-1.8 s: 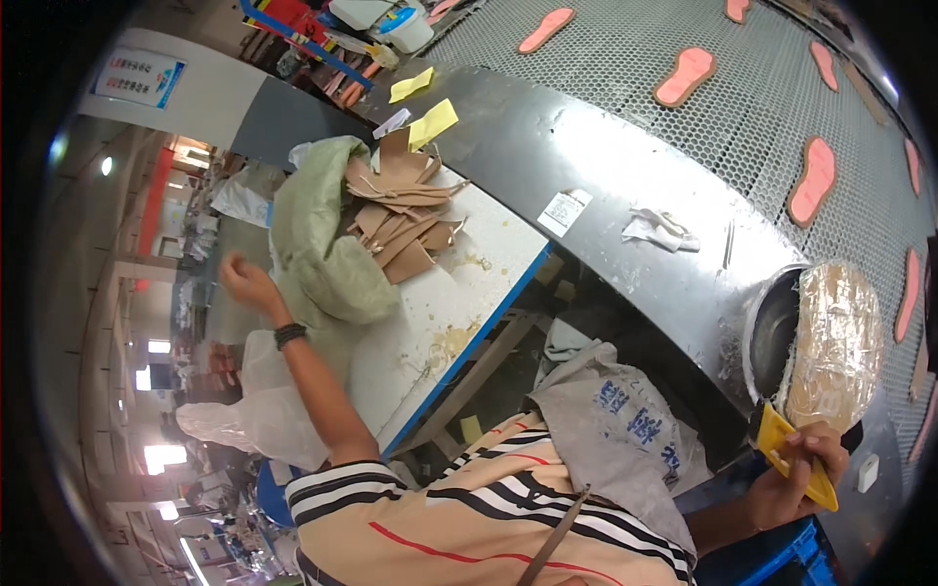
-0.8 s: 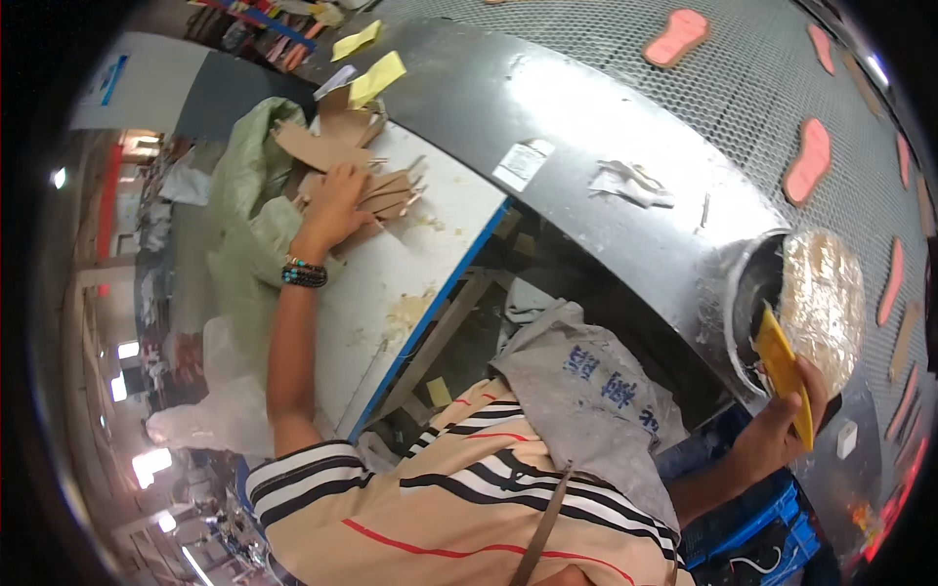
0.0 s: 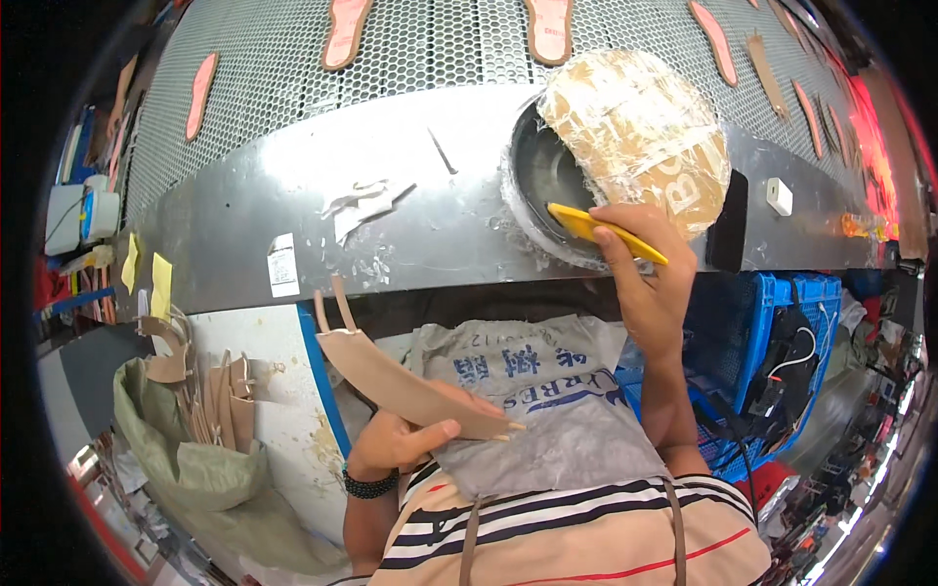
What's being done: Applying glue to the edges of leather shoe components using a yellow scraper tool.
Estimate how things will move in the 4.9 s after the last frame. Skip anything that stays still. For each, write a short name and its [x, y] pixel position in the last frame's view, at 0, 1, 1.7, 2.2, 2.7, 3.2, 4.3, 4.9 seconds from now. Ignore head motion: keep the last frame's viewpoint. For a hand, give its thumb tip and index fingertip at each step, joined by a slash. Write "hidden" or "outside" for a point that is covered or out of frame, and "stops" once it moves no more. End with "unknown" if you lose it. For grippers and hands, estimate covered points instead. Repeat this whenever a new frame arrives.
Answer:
yellow glue scraper: [607, 233] [548, 305] [570, 271] [567, 266] [630, 279] [580, 255] [616, 241] [625, 233]
tan leather shoe strap: [407, 387] [364, 240] [364, 251] [361, 251] [380, 255] [419, 282] [343, 229] [382, 239]
left hand: [453, 422]/[467, 392] [414, 243]/[417, 223] [383, 245]/[392, 214] [389, 247]/[390, 213] [394, 306]/[409, 274] [334, 304]/[381, 276] [390, 237]/[372, 195] [431, 245]/[421, 219]
right hand: [598, 231]/[601, 217] [543, 331]/[542, 302] [583, 277]/[579, 265] [574, 249]/[568, 231] [564, 287]/[572, 210] [511, 277]/[522, 204] [618, 246]/[620, 223] [616, 235]/[616, 219]

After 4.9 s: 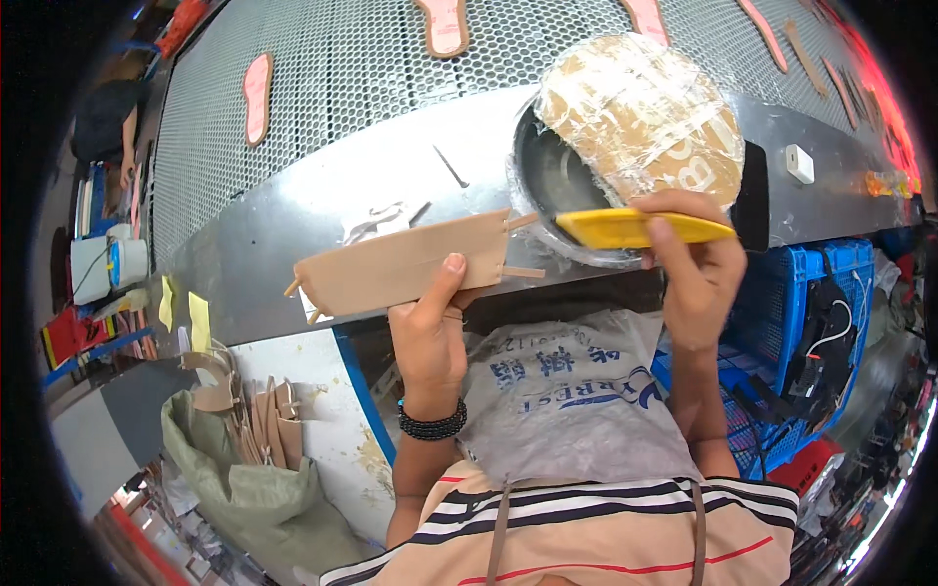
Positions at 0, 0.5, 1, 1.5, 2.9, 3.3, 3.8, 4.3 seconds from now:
yellow glue scraper: [642, 229] [581, 319] [611, 290] [658, 250] [793, 237] [743, 233] [725, 230] [723, 232]
tan leather shoe strap: [403, 264] [385, 272] [399, 253] [398, 249] [752, 10] stops
tan leather shoe strap: hidden hidden hidden hidden hidden [217, 370] [213, 343] [225, 332]
left hand: [454, 261]/[442, 236] [446, 261]/[428, 233] [440, 244]/[432, 214] [416, 257]/[420, 222] [350, 100]/[340, 74] [203, 354]/[196, 368] [207, 338]/[209, 333] [225, 357]/[211, 377]
right hand: [633, 232]/[631, 216] [589, 329]/[570, 316] [610, 288]/[612, 281] [639, 257]/[657, 246] [809, 231]/[807, 219] [765, 211]/[762, 199] [757, 214]/[747, 202] [752, 220]/[743, 204]

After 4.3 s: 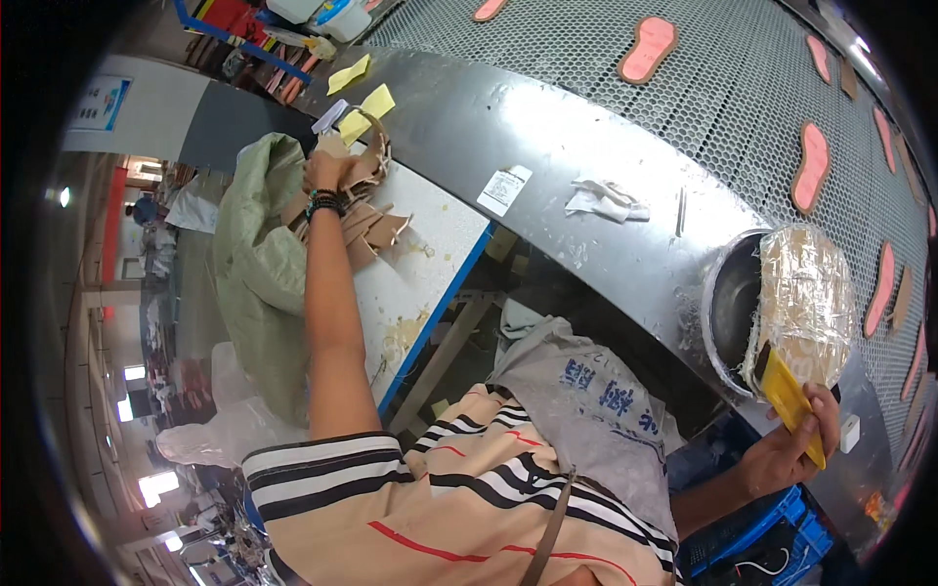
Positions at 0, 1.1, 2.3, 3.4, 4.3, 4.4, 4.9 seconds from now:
yellow glue scraper: [791, 406] [742, 348] [710, 348] [735, 364] [766, 372] [751, 350] [750, 358]
tan leather shoe strap: [356, 146] [556, 249] [630, 230] [631, 311] [644, 218] [631, 226] [632, 234]
left hand: [338, 163]/[309, 166] [548, 260]/[555, 239] [608, 231]/[612, 216] [569, 308]/[583, 292] [652, 261]/[656, 240] [641, 268]/[647, 249] [641, 267]/[634, 249]
right hand: [812, 414]/[815, 399] [737, 346]/[744, 336] [694, 348]/[711, 331] [682, 356]/[724, 294] [758, 364]/[773, 343] [749, 352]/[762, 337] [744, 350]/[753, 341]

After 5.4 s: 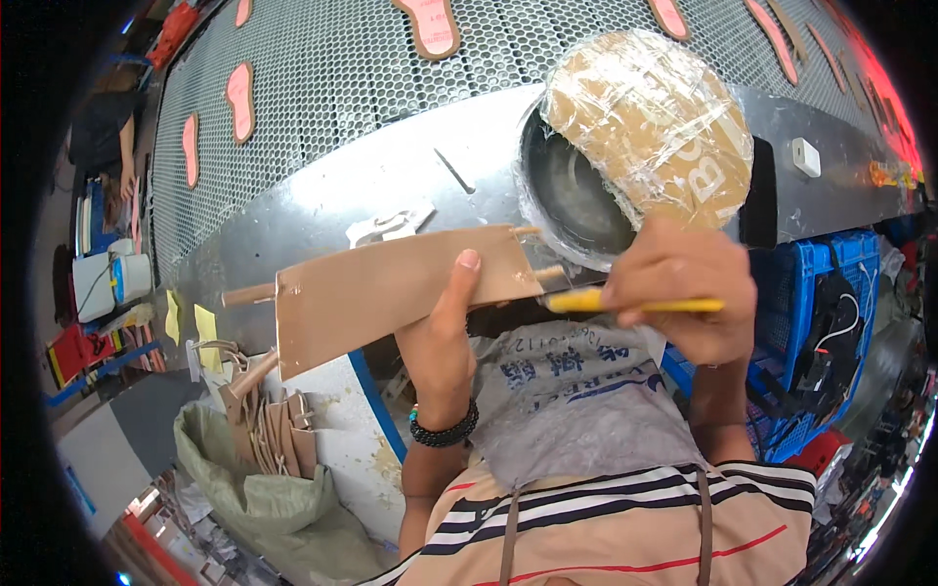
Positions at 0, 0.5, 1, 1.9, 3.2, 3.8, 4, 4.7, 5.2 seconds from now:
yellow glue scraper: [630, 302] [599, 264] [799, 261] [772, 258] [689, 232] [646, 248] [643, 226] [636, 226] [627, 233]
tan leather shoe strap: [399, 289] [393, 311] outside [784, 41] stops
tan leather shoe strap: hidden hidden hidden hidden [204, 345] [284, 419] [453, 387] [416, 343] [421, 363]
tan leather shoe strap: hidden hidden hidden hidden [220, 297] [253, 294] stops
left hand: [467, 256]/[452, 245] [454, 263]/[426, 238] [571, 10]/[579, 22] [266, 311]/[226, 315] [221, 349]/[210, 330] [228, 448]/[197, 350] [348, 388]/[428, 280] [354, 376]/[303, 343] [405, 341]/[439, 339]
right hand: [616, 314]/[612, 298] [591, 251]/[588, 233] [787, 242]/[798, 235] [772, 244]/[772, 223] [701, 228]/[694, 199] [647, 255]/[635, 216] [647, 233]/[634, 208] [638, 230]/[631, 211] [627, 235]/[622, 216]

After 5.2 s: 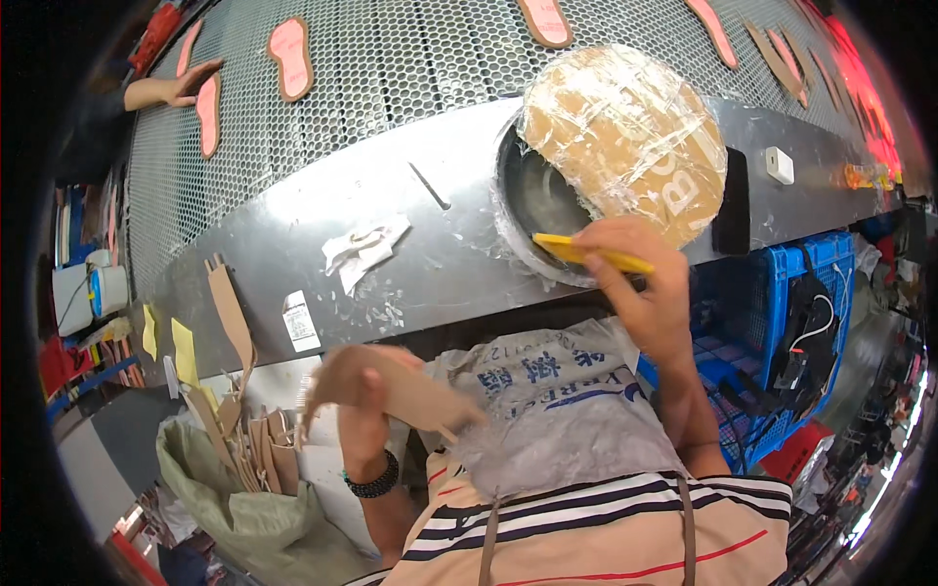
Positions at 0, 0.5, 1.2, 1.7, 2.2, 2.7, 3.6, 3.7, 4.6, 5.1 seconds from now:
yellow glue scraper: [592, 253] [607, 249] [543, 333] [581, 312] [603, 229] [584, 307] [583, 264] [609, 268] [573, 305] [779, 287]
tan leather shoe strap: [393, 387] [367, 312] [367, 331] [367, 338] [345, 344] [401, 302] [392, 309] [391, 311] [390, 324] [704, 10]
left hand: [376, 368]/[409, 362] [389, 290]/[376, 259] [391, 296]/[377, 262] [390, 302]/[375, 265] [346, 309]/[341, 269] [388, 311]/[437, 290] [427, 288]/[415, 256] [428, 291]/[415, 260] [425, 285]/[408, 249] [693, 12]/[690, 25]
right hand: [593, 256]/[587, 237] [612, 242]/[606, 223] [546, 337]/[536, 332] [551, 295]/[554, 286] [584, 222]/[580, 207] [526, 275]/[522, 253] [583, 261]/[582, 245] [594, 263]/[593, 248] [561, 293]/[563, 288] [776, 271]/[785, 270]

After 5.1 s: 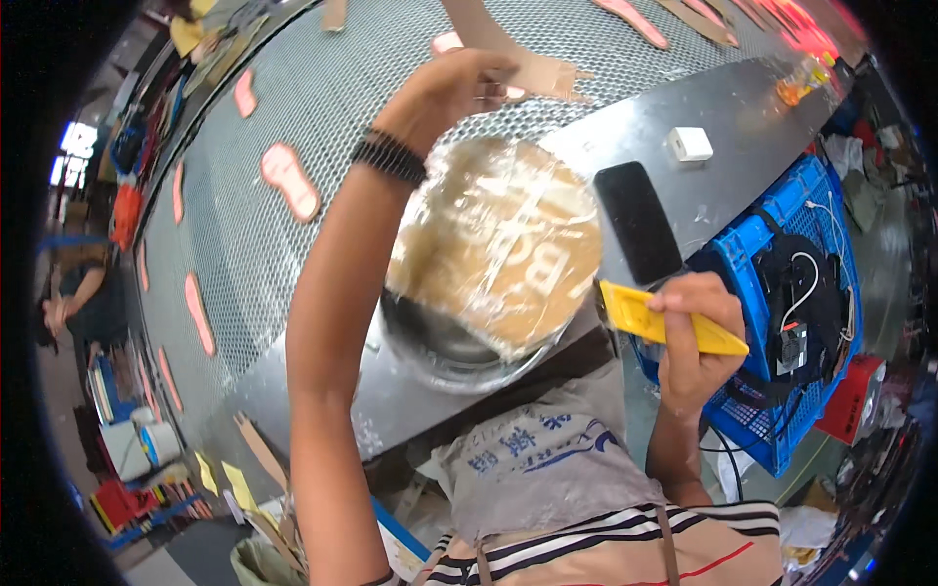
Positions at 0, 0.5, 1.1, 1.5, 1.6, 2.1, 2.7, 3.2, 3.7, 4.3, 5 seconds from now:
yellow glue scraper: [671, 321] [660, 306] [519, 341] [482, 360] [477, 357] [477, 373] [447, 443] [431, 441] [419, 384] [486, 390] [458, 412]
tan leather shoe strap: [262, 451] [262, 451] [274, 446] [265, 474] [294, 452] [337, 426] [327, 414] [322, 430] [333, 423] [357, 374] [301, 379]
left hand: [508, 57]/[518, 68] [357, 74]/[375, 69] [285, 455]/[272, 462] [277, 473]/[279, 447] [308, 457]/[310, 427] [365, 416]/[358, 404] [351, 399]/[350, 393] [338, 406]/[334, 396] [351, 405]/[340, 395] [348, 408]/[343, 393] [321, 405]/[317, 372]
right hand: [666, 302]/[668, 302] [657, 300]/[662, 290] [525, 337]/[504, 302] [490, 355]/[476, 345] [485, 357]/[469, 349] [475, 372]/[463, 360] [459, 453]/[435, 452] [428, 429]/[412, 437] [416, 382]/[397, 381] [434, 399]/[420, 373] [427, 400]/[422, 373]

